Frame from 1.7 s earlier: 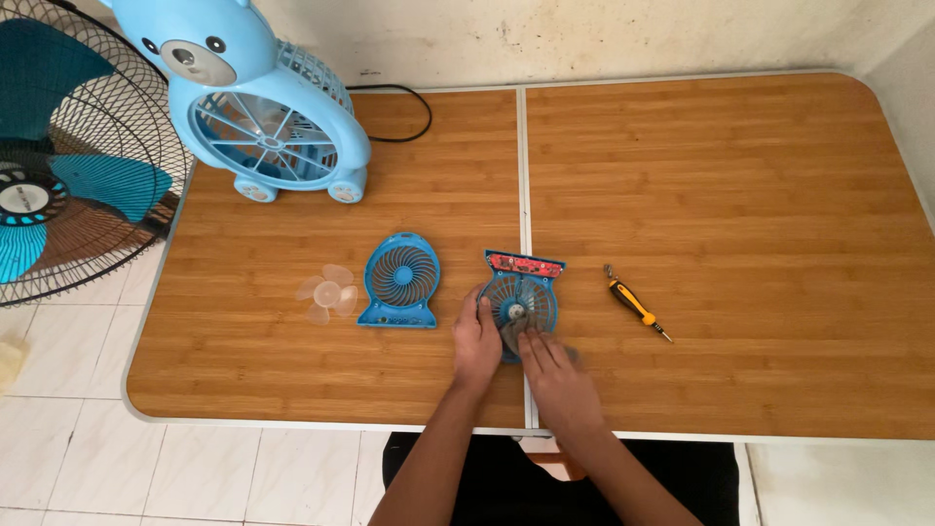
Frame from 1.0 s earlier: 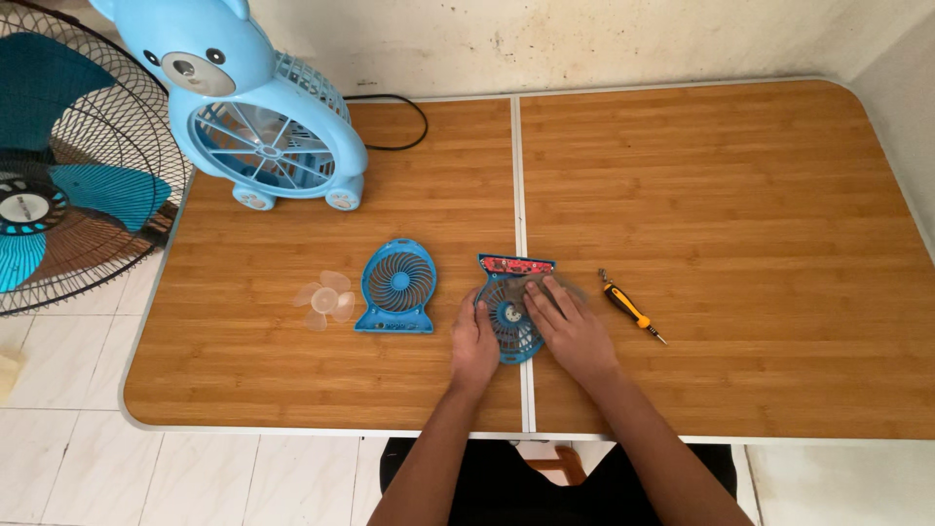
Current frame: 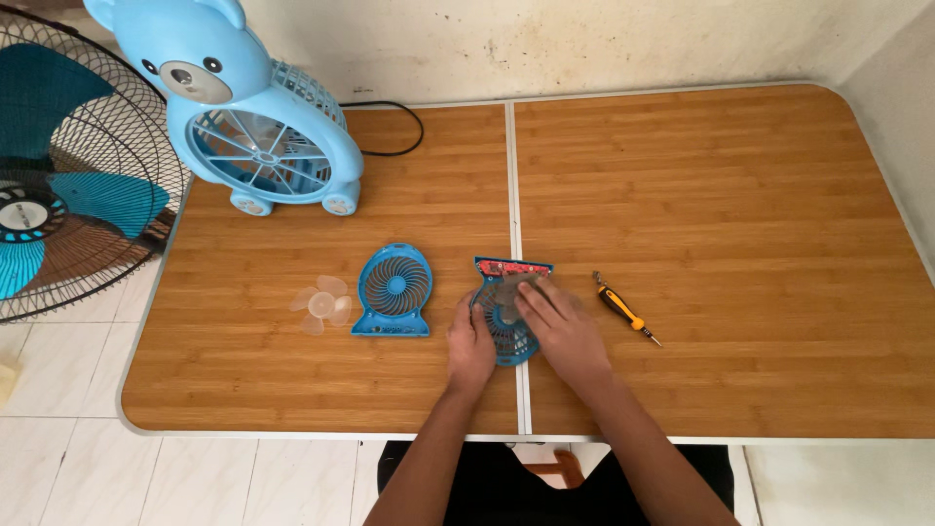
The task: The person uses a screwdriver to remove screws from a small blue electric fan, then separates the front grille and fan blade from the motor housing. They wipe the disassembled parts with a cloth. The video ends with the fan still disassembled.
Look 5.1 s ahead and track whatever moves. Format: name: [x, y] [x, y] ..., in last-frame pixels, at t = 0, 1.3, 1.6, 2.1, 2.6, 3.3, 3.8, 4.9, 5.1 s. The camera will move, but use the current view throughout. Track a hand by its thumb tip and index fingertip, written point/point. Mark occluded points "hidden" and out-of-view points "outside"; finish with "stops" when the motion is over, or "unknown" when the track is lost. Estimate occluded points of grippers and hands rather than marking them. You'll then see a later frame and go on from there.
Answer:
blue fan motor housing with red circuit board: [507, 310] [512, 309] [512, 313] [523, 308] [519, 340] [507, 321] [517, 321] [525, 314] [528, 315]
gray cloth: [522, 292] [508, 299] [508, 304] [568, 307] [569, 316] [557, 357] [519, 325] [542, 345] [542, 366]
left hand: [477, 304]/[479, 288] [480, 309]/[479, 293] [481, 309]/[484, 293] [501, 317]/[492, 292] [511, 316]/[511, 285] [489, 327]/[485, 306] [496, 329]/[498, 308] [520, 338]/[504, 306] [527, 343]/[508, 308]
right hand: [542, 320]/[523, 296] [521, 332]/[506, 304] [526, 329]/[520, 307] [583, 316]/[580, 296] [569, 322]/[560, 300] [556, 336]/[553, 326] [531, 346]/[510, 319] [545, 321]/[535, 308] [535, 335]/[525, 322]

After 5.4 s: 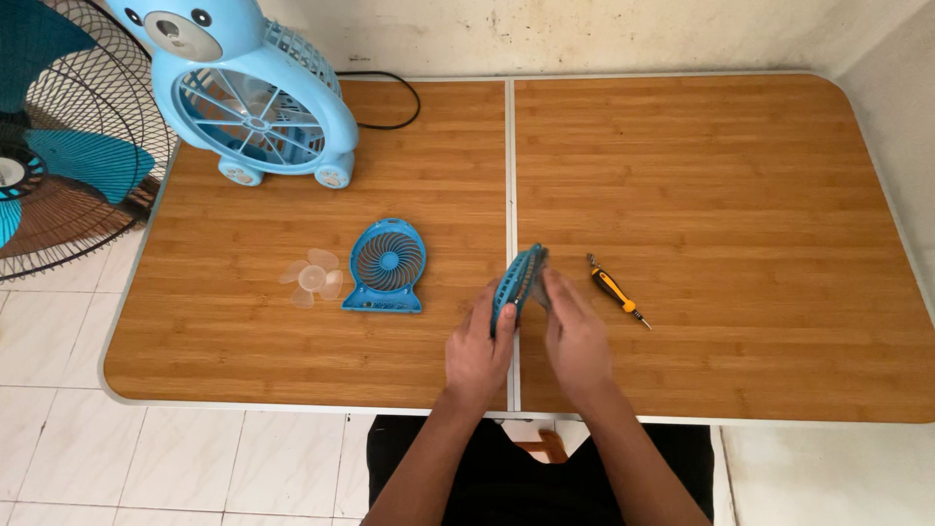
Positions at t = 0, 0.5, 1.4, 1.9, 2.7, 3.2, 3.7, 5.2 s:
gray cloth: [538, 283] [544, 301] [523, 306] [522, 294] [521, 311] [527, 281] [531, 320] [516, 300]
left hand: [509, 306]/[496, 279] [495, 293]/[500, 279] [482, 294]/[491, 282] [489, 296]/[501, 283] [483, 296]/[501, 298] [492, 298]/[505, 287] [479, 295]/[487, 281] [479, 302]/[491, 291]
right hand: [552, 307]/[546, 275] [526, 336]/[508, 313] [543, 326]/[530, 298] [534, 332]/[522, 297] [519, 349]/[503, 321] [541, 316]/[526, 282] [530, 335]/[513, 309] [518, 329]/[511, 303]

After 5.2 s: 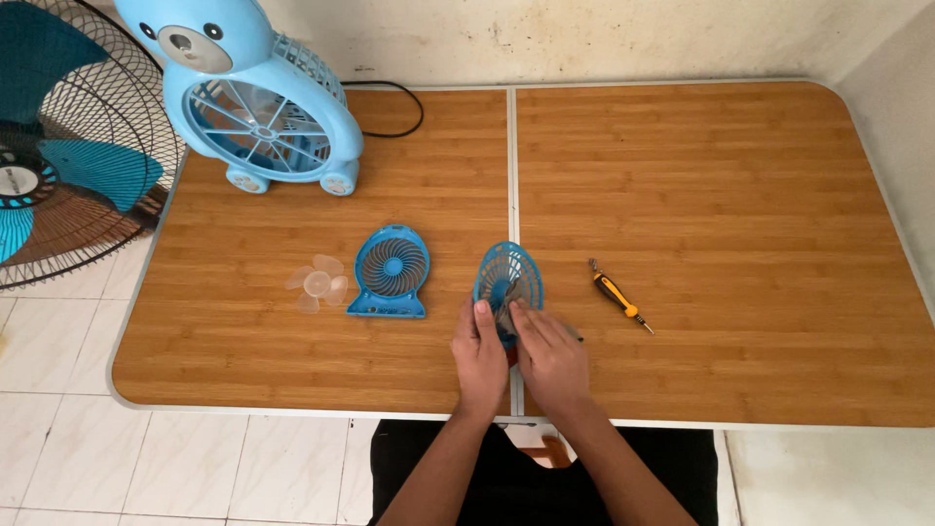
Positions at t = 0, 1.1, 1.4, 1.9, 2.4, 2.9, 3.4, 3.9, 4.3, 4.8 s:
gray cloth: [519, 304] [582, 325] [592, 329] [578, 347] [497, 290] [509, 292] [526, 310] [528, 297] [526, 328] [499, 294]
left hand: [482, 306]/[494, 295] [459, 302]/[475, 311] [460, 301]/[476, 311] [469, 306]/[485, 314] [471, 304]/[475, 284] [471, 308]/[475, 292] [468, 305]/[473, 289] [467, 304]/[472, 286] [469, 304]/[472, 290] [467, 306]/[477, 293]
right hand: [521, 332]/[513, 307] [575, 351]/[581, 334] [600, 338]/[612, 316] [578, 339]/[596, 313] [507, 307]/[503, 295] [530, 315]/[518, 293] [541, 335]/[529, 311] [542, 319]/[525, 295] [541, 356]/[518, 330] [517, 316]/[510, 288]

